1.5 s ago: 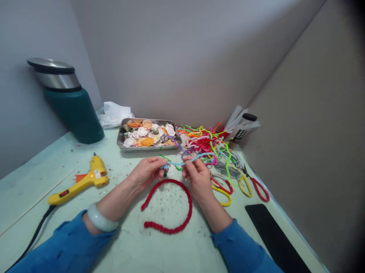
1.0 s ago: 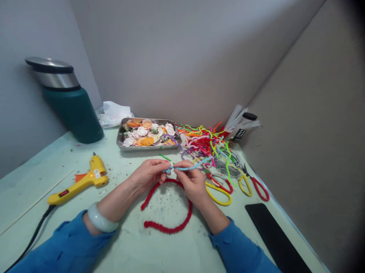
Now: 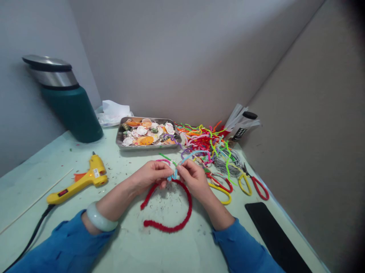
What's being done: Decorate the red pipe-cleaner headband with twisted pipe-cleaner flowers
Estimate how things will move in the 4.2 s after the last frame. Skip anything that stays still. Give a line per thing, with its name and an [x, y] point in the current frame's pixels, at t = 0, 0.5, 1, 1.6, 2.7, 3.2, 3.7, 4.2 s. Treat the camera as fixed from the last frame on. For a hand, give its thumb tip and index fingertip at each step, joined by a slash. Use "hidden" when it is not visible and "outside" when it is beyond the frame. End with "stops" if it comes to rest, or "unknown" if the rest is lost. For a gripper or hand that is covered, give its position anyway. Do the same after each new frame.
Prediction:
light blue pipe cleaner: [176, 170] [176, 170] [176, 170] [173, 179] [166, 159] [168, 159] [172, 160] [173, 161]
long pink pipe cleaner: [205, 155] [205, 155] [205, 155] [211, 145] [221, 159] [201, 162] stops
left hand: [175, 172]/[171, 178] [176, 175]/[172, 181] [175, 176]/[173, 179] [171, 190]/[169, 193] [166, 162]/[165, 164] [170, 162]/[169, 165] [173, 163]/[173, 168] [175, 167]/[174, 167]
right hand: [178, 166]/[181, 174] [175, 170]/[176, 174] [174, 170]/[172, 170] [209, 151]/[208, 150] [227, 151]/[217, 153] [241, 152]/[244, 140] [176, 168]/[175, 169] [177, 167]/[176, 167]

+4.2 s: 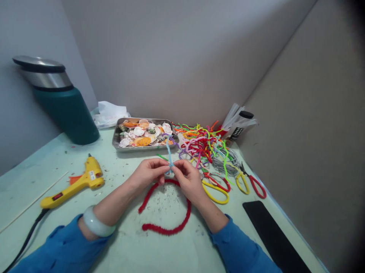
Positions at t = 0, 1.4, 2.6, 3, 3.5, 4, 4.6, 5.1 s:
left hand: [172, 167]/[171, 168] [169, 166]/[168, 167] [171, 167]/[171, 167] [168, 161]/[164, 167] [171, 166]/[173, 166] stops

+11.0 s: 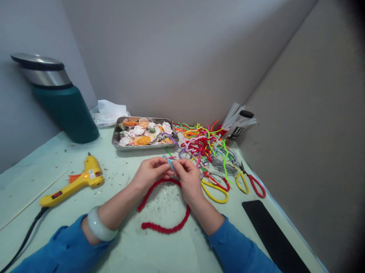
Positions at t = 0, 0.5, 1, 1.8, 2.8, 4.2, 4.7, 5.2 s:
left hand: [174, 165]/[171, 165] [176, 168]/[173, 167] [169, 160]/[167, 162] [171, 162]/[166, 164] [171, 170]/[170, 171] [171, 168]/[171, 167] [167, 169]/[169, 169] [171, 165]/[168, 164]
right hand: [175, 162]/[173, 164] [175, 162]/[173, 164] [177, 161]/[170, 173] [174, 164]/[169, 170] [174, 169]/[173, 169] [174, 169]/[173, 172] [172, 169]/[171, 171] [173, 165]/[172, 166]

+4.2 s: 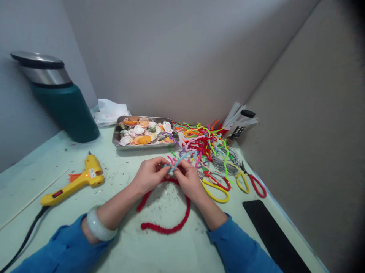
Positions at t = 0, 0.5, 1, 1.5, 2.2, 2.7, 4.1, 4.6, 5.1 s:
right hand: [175, 169]/[173, 171] [173, 169]/[171, 170] [174, 164]/[172, 166] [173, 170]/[172, 171] [173, 169]/[172, 171] [174, 164]/[174, 166] stops

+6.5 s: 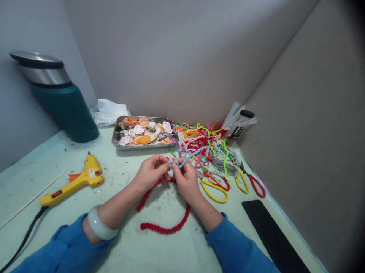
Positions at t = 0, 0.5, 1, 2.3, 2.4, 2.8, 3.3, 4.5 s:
left hand: [172, 165]/[168, 165] [172, 162]/[170, 164] [174, 163]/[172, 167] [175, 165]/[171, 166] [175, 164]/[170, 165] [174, 164]/[169, 166] [174, 168]/[170, 171] [174, 173]/[172, 176]
right hand: [174, 164]/[173, 166] [172, 165]/[173, 167] [176, 163]/[175, 158] [175, 165]/[174, 161] [177, 165]/[174, 162] [181, 162]/[179, 161] [176, 166]/[173, 167] [175, 166]/[173, 169]

